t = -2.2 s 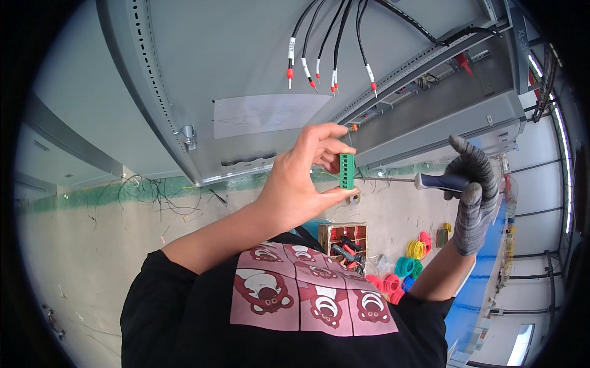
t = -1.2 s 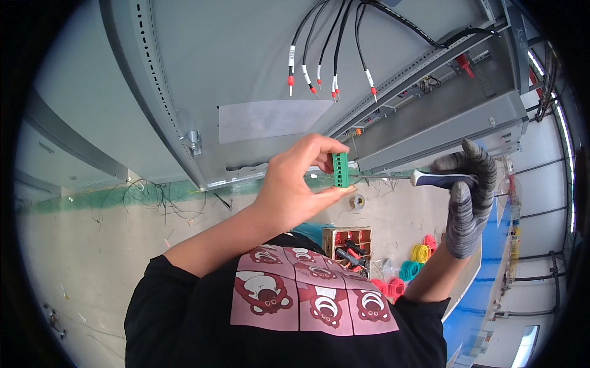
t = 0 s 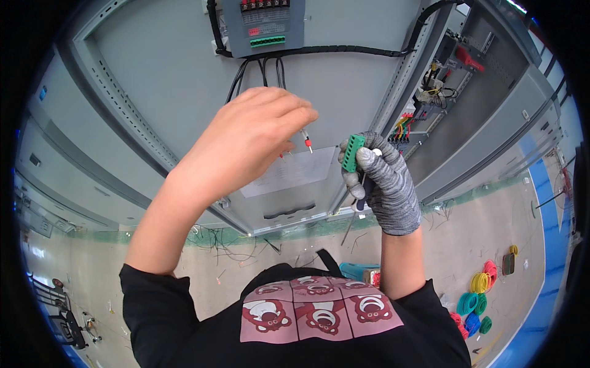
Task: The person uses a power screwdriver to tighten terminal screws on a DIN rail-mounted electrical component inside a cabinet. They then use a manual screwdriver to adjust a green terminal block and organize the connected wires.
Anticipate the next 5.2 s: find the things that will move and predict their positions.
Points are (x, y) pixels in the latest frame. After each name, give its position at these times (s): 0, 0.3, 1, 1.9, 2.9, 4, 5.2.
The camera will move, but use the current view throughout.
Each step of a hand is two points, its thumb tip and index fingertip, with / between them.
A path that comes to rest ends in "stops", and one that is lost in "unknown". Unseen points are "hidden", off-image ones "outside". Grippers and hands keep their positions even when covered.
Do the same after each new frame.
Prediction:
green terminal block: (352, 153) (357, 147) (409, 135) (401, 131) (397, 131) (402, 126) (403, 132)
screwdriver with dark blue and white handle: (359, 206) (355, 207) (387, 199) (386, 190) (377, 192) (382, 195) (385, 200)
black wire with red ferrule: (303, 132) (310, 138) (340, 84) (337, 88) (329, 91) (327, 86) (326, 91)
left hand: (289, 144)/(311, 121) (303, 143)/(307, 129) (375, 141)/(374, 130) (371, 140)/(365, 136) (367, 140)/(364, 138) (371, 134)/(370, 132) (370, 137)/(374, 134)
right hand: (360, 147)/(349, 149) (369, 140)/(345, 146) (421, 128)/(400, 137) (405, 122)/(399, 131) (405, 120)/(394, 130) (411, 118)/(400, 126) (414, 122)/(400, 126)

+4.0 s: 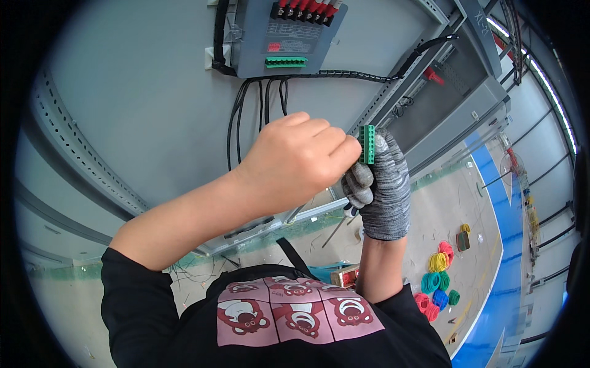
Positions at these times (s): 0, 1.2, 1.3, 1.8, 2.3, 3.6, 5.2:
green terminal block: (367, 144) (368, 150) (372, 150) (370, 149) (365, 146) (369, 143) (381, 142)
screwdriver with dark blue and white handle: (349, 213) (353, 217) (355, 215) (356, 204) (349, 205) (362, 210) (367, 200)
black wire with red ferrule: (286, 99) (286, 105) (284, 101) (285, 99) (288, 112) (285, 108) (294, 104)
left hand: (337, 155)/(337, 153) (336, 157)/(341, 155) (340, 156)/(341, 155) (350, 157)/(344, 154) (331, 158)/(340, 154) (340, 152)/(342, 147) (342, 155)/(352, 149)
right hand: (376, 137)/(365, 144) (380, 140)/(365, 144) (381, 140)/(366, 144) (378, 139)/(366, 141) (372, 138)/(362, 145) (380, 137)/(368, 143) (389, 137)/(366, 164)

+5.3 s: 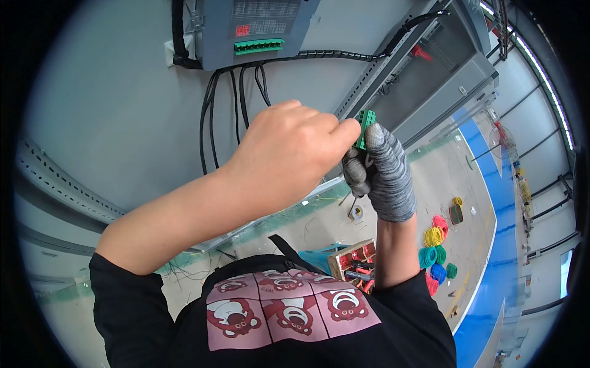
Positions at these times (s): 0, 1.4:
green terminal block: (365, 128) (386, 141)
black wire with red ferrule: (266, 95) (280, 93)
left hand: (323, 145)/(333, 139) (354, 146)/(340, 154)
right hand: (372, 123)/(351, 153) (402, 144)/(362, 148)

